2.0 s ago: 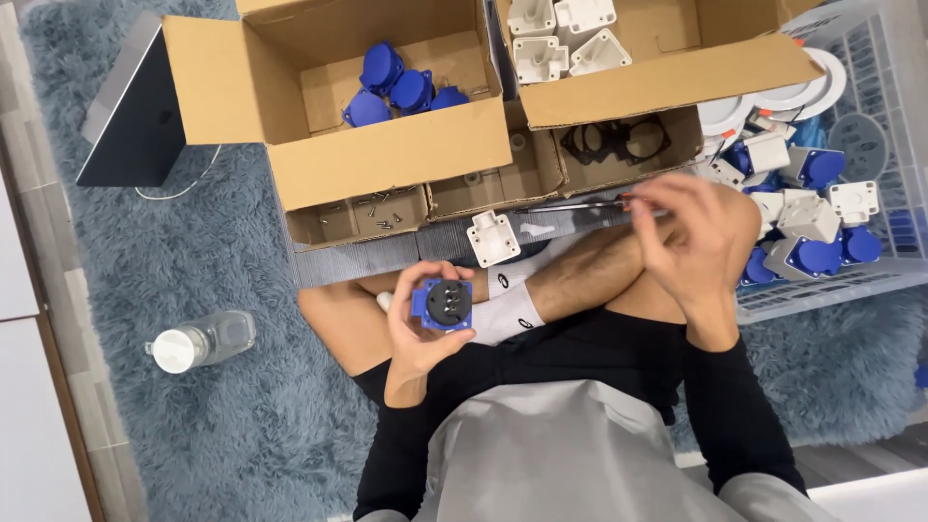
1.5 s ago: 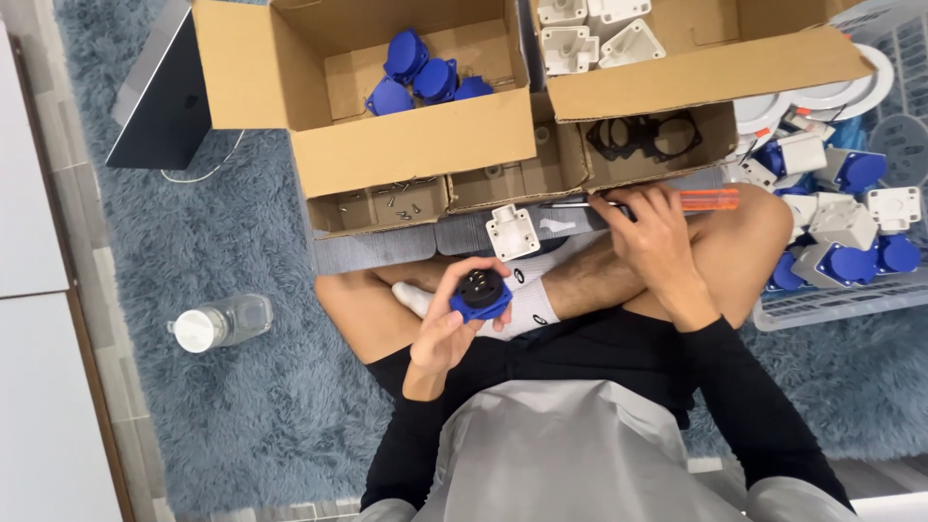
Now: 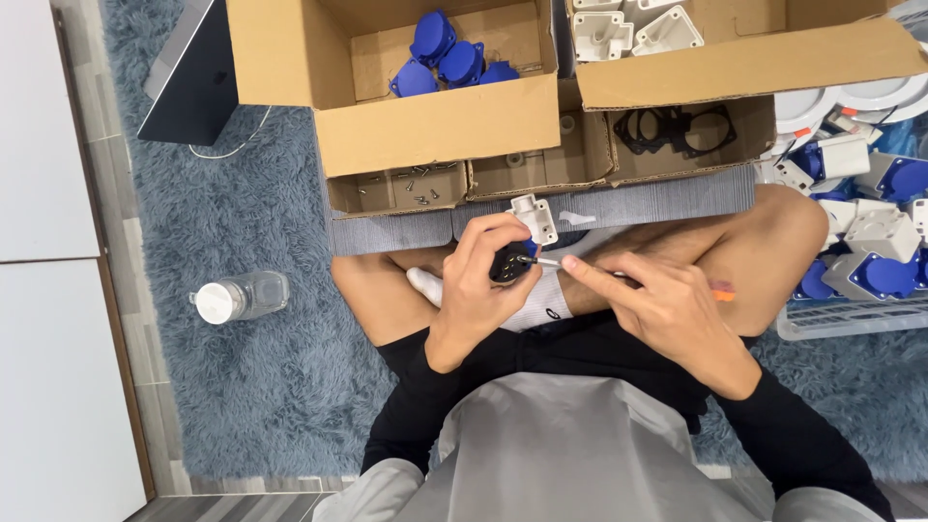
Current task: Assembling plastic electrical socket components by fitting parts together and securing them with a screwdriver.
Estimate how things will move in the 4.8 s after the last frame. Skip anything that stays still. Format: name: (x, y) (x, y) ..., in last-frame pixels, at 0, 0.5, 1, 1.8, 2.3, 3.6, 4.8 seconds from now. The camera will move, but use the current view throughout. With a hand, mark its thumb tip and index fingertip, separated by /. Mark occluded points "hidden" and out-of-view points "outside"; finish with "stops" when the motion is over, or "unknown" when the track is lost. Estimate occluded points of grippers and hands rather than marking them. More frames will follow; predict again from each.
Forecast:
blue socket with hinged cap and black terminal block: (513, 260) (513, 266) (478, 253) (500, 254) (496, 251) (492, 247) (453, 237)
screwdriver with orange handle: (632, 280) (616, 288) (595, 279) (603, 281) (603, 272) stops
left hand: (535, 247)/(529, 233) (530, 251)/(529, 243) (510, 235)/(489, 231) (524, 241)/(512, 233) (519, 247)/(514, 232) (518, 232)/(504, 218) (455, 255)/(460, 215)
right hand: (604, 268)/(567, 261) (584, 283)/(552, 269) (566, 274)/(540, 257) (571, 276)/(542, 260) (581, 259)/(546, 246) (561, 263)/(553, 248) (569, 267)/(564, 256)

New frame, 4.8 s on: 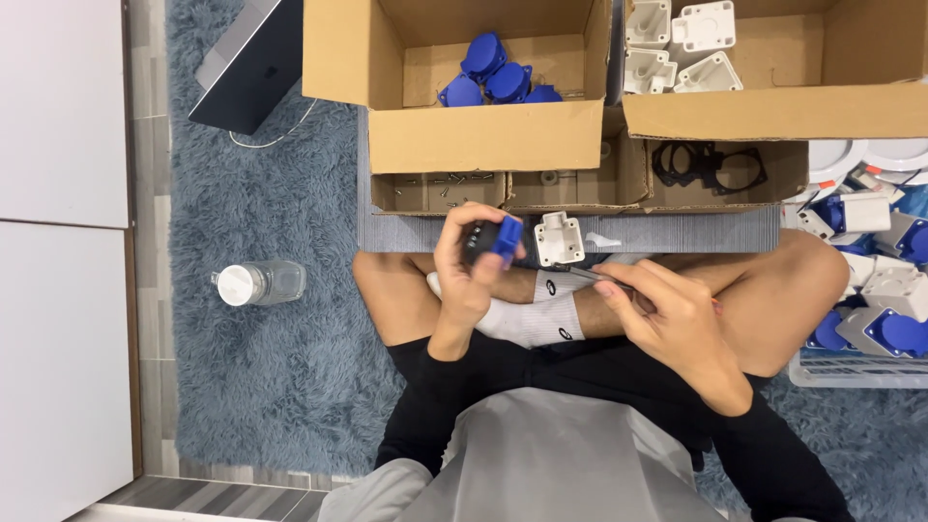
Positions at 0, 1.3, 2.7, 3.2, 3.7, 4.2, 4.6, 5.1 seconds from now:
blue socket with hinged cap and black terminal block: (493, 241) (555, 280) (553, 281) (554, 278) (551, 272) (562, 267) (560, 258) (576, 269)
screwdriver with orange handle: (626, 289) (606, 297) (608, 291) (603, 296) (627, 295) (634, 292) (637, 291) (627, 289)
left hand: (495, 256)/(500, 221) (529, 244)/(576, 244) (532, 251)/(574, 248) (539, 275)/(567, 247) (574, 301)/(557, 238) (569, 295)/(563, 236) (572, 287)/(549, 223) (579, 293)/(577, 246)
right hand: (598, 282)/(594, 271) (538, 297)/(555, 249) (538, 305)/(566, 249) (540, 297)/(569, 248) (587, 278)/(580, 240) (594, 268)/(594, 247) (592, 279)/(596, 240) (560, 292)/(589, 238)

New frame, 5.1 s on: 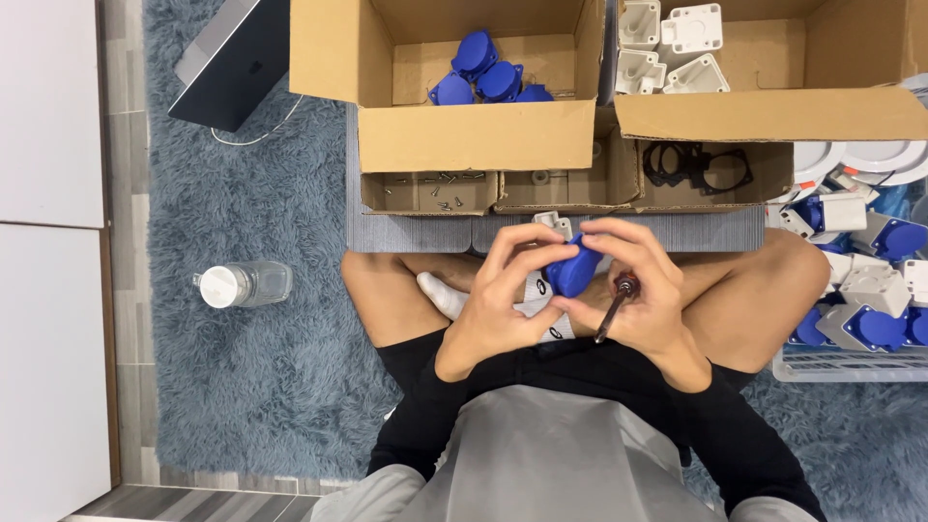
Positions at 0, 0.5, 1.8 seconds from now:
screwdriver with orange handle: (624, 289) (630, 302) (646, 281)
left hand: (576, 293)/(574, 245) (537, 294)/(568, 227) (525, 254)/(575, 238)
right hand: (556, 291)/(585, 237) (561, 288)/(575, 258) (625, 266)/(603, 258)

